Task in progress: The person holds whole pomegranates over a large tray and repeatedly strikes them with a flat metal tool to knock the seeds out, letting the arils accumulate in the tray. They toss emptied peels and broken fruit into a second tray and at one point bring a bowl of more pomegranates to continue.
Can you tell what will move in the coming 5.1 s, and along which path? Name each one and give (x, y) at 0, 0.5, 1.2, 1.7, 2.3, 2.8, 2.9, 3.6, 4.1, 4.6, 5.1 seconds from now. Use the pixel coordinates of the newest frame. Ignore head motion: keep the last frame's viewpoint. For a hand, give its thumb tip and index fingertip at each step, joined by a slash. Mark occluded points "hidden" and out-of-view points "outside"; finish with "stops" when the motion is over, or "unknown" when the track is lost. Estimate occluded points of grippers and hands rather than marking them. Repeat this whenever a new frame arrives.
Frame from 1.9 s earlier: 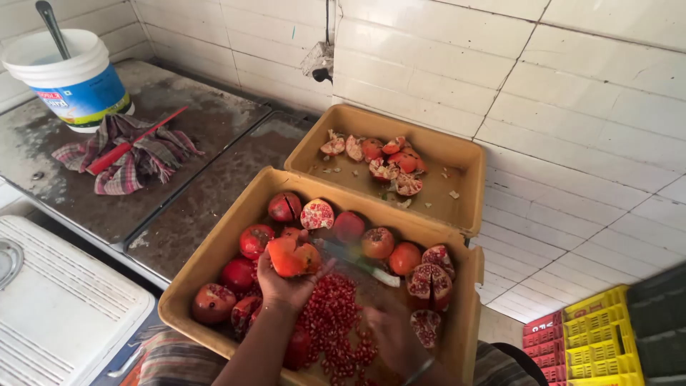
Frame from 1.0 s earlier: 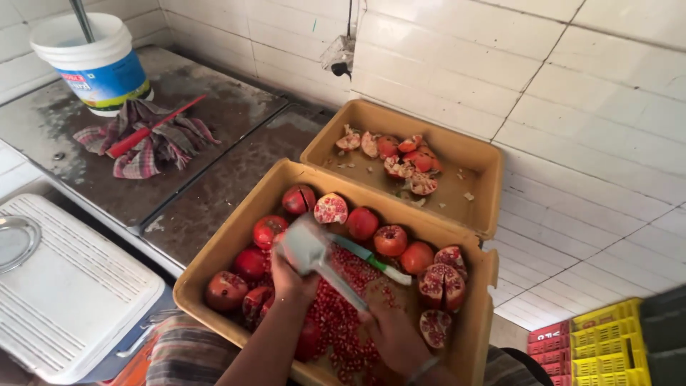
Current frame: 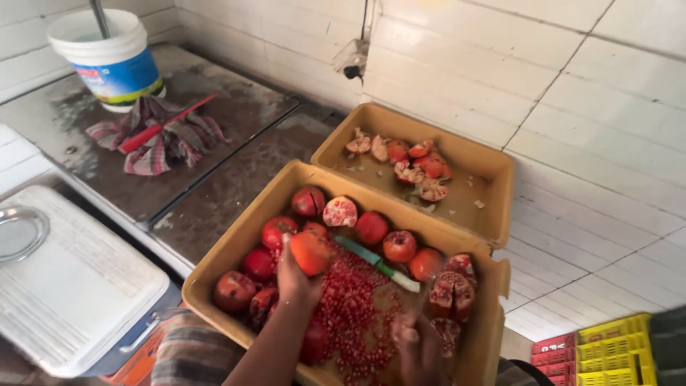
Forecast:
flat metal spatula: (424, 292) (416, 284) (330, 273) (333, 269) (328, 269) (329, 270) (371, 258) (363, 262) (443, 288) (370, 257) (340, 270)
orange-red pomegranate half: (311, 252) (300, 255) (293, 253) (292, 251) (298, 245) (302, 249) (303, 257) (314, 247) (308, 248) (303, 251) (297, 248)
left hand: (282, 237)/(303, 231) (269, 244)/(295, 235) (265, 243)/(301, 231) (270, 245)/(292, 234) (279, 240)/(299, 229) (284, 243)/(298, 235) (281, 245)/(293, 238) (287, 243)/(293, 233) (279, 237)/(297, 229) (274, 240)/(297, 231) (274, 245)/(294, 235)
right hand: (412, 321)/(411, 338) (410, 318)/(404, 333) (373, 320)/(380, 321) (368, 322)/(377, 328) (372, 322)/(377, 321) (373, 318)/(385, 332) (396, 309)/(396, 308) (389, 314)/(386, 313) (428, 321)/(423, 340) (396, 313)/(396, 316) (382, 323)/(391, 327)

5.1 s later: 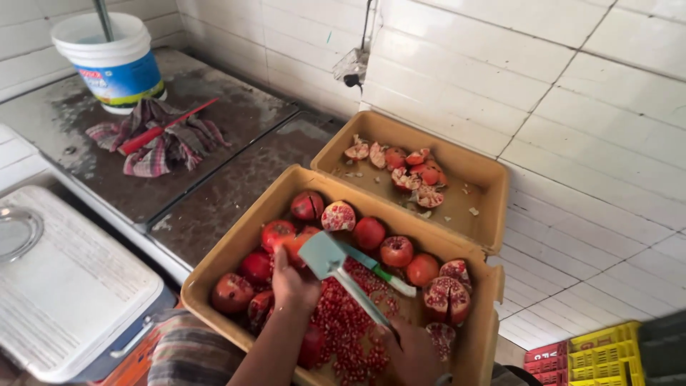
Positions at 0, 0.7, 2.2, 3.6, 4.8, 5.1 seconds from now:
flat metal spatula: (341, 274) (426, 292) (411, 242) (400, 252) (394, 249) (378, 250)
orange-red pomegranate half: (299, 251) (319, 264) (411, 177) stops
orange-red pomegranate half: (338, 217) (338, 217) (338, 217) (338, 217) (326, 234) (314, 243)
small pale scrap of pomegranate pith: hidden hidden (319, 271) (336, 163) hidden hidden
left hand: (277, 248)/(296, 238) (290, 247)/(312, 243) (314, 285)/(318, 269) (361, 135)/(347, 128) (331, 238)/(330, 222) (325, 258)/(314, 230)
right hand: (382, 328)/(390, 332) (384, 327)/(387, 324) (417, 305)/(416, 327) (411, 313)/(412, 339) (405, 316)/(400, 330) (399, 314)/(401, 323)

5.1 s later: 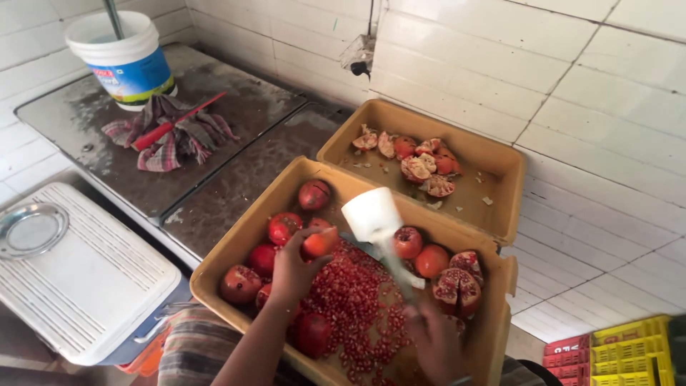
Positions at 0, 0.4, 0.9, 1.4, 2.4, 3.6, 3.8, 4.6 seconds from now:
flat metal spatula: (386, 247) (391, 248) (379, 243) (391, 232) (401, 232) (340, 266) (349, 266) (424, 281)
orange-red pomegranate half: (320, 242) (311, 246) (378, 303) (380, 294) (385, 294) (302, 259) (303, 252) (309, 248)
left hand: (330, 257)/(319, 230) (327, 265)/(313, 242) (380, 322)/(385, 275) (387, 314)/(385, 278) (386, 306)/(379, 277) (279, 244)/(304, 228) (279, 239)/(306, 226) (277, 238)/(306, 224)
right hand: (410, 310)/(413, 319) (409, 312)/(413, 316) (389, 320)/(382, 295) (393, 307)/(389, 279) (388, 312)/(395, 280) (385, 314)/(390, 319) (386, 316)/(383, 315) (409, 321)/(408, 325)

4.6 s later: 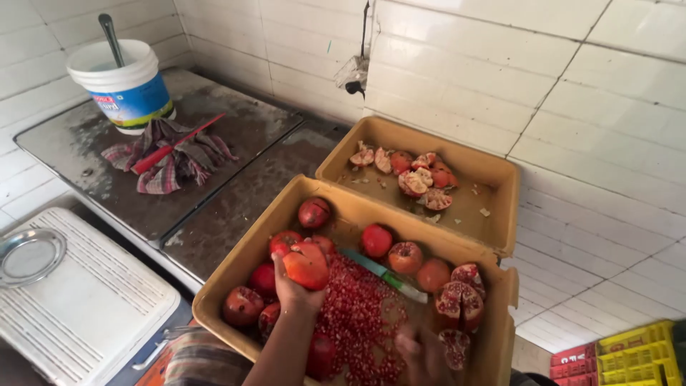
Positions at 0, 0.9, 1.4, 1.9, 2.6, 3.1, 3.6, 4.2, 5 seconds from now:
flat metal spatula: (420, 295) (328, 285) (349, 281) (384, 283) (371, 274) (337, 281) (328, 292) (338, 286) (346, 281)
left hand: (271, 255)/(301, 240) (288, 259)/(305, 247) (282, 260)/(304, 247) (283, 259)/(299, 247) (277, 258)/(299, 243) (275, 262)/(297, 247) (277, 258)/(301, 250) (274, 261)/(296, 250) (263, 268)/(297, 247)
right hand: (407, 337)/(405, 341) (377, 332)/(387, 347) (385, 334)/(385, 332) (402, 338)/(388, 326) (404, 329)/(406, 346) (383, 336)/(395, 347) (379, 338)/(395, 352) (390, 337)/(395, 334) (391, 338)/(394, 337)

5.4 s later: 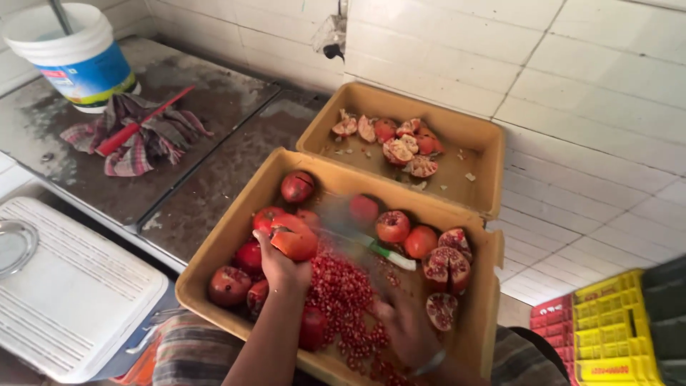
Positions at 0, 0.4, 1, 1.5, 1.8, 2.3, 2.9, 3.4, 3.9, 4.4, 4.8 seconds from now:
flat metal spatula: (359, 244) (347, 238) (335, 232) (315, 255) (315, 257) (343, 254) (378, 250) (383, 242) (338, 237) (319, 257) (386, 237)
orange-red pomegranate half: (293, 237) (285, 229) (284, 226) (286, 228) (285, 232) (289, 233) (291, 229) (289, 230) (288, 236) (289, 224) (295, 238)
left hand: (252, 232)/(280, 216) (243, 235)/(283, 211) (258, 224)/(283, 207) (264, 231)/(295, 208) (261, 234)/(284, 214) (259, 229)/(280, 212) (257, 227)/(279, 213) (260, 222)/(284, 209) (261, 233)/(281, 217) (266, 230)/(293, 216) (267, 227)/(287, 217)
right hand: (382, 300)/(374, 284) (386, 299)/(389, 303) (377, 288)/(381, 293) (368, 301)/(376, 304) (369, 302)/(377, 308) (394, 310)/(392, 316) (392, 303)/(391, 315) (395, 301)/(396, 308) (381, 296)/(388, 301) (369, 307)/(376, 309) (399, 302)/(394, 297)

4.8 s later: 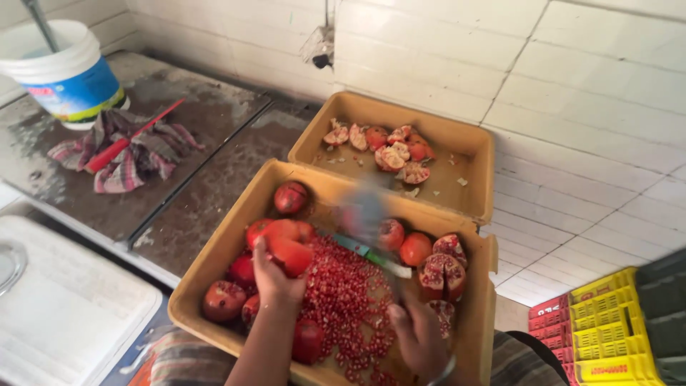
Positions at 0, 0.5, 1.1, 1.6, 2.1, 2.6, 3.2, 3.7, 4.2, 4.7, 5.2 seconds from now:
flat metal spatula: (377, 242) (334, 246) (379, 242) (391, 249) (327, 251) (364, 253) (344, 252) (360, 247) (316, 259) (334, 248) (394, 235)
left hand: (258, 236)/(278, 226) (263, 237)/(289, 221) (258, 233)/(284, 223) (259, 234)/(283, 224) (263, 231)/(290, 220) (246, 242)/(275, 221) (264, 235)/(284, 221) (239, 238)/(266, 223) (241, 247)/(269, 228) (261, 239)/(284, 227) (262, 235)/(281, 224)
right hand: (393, 307)/(388, 302) (377, 304)/(377, 301) (395, 303)/(396, 312) (399, 302)/(393, 310) (375, 303)/(375, 303) (389, 305)/(376, 301) (378, 308)/(374, 290) (386, 309)/(383, 313) (369, 309)/(379, 314) (373, 305)/(369, 294) (399, 302)/(391, 313)

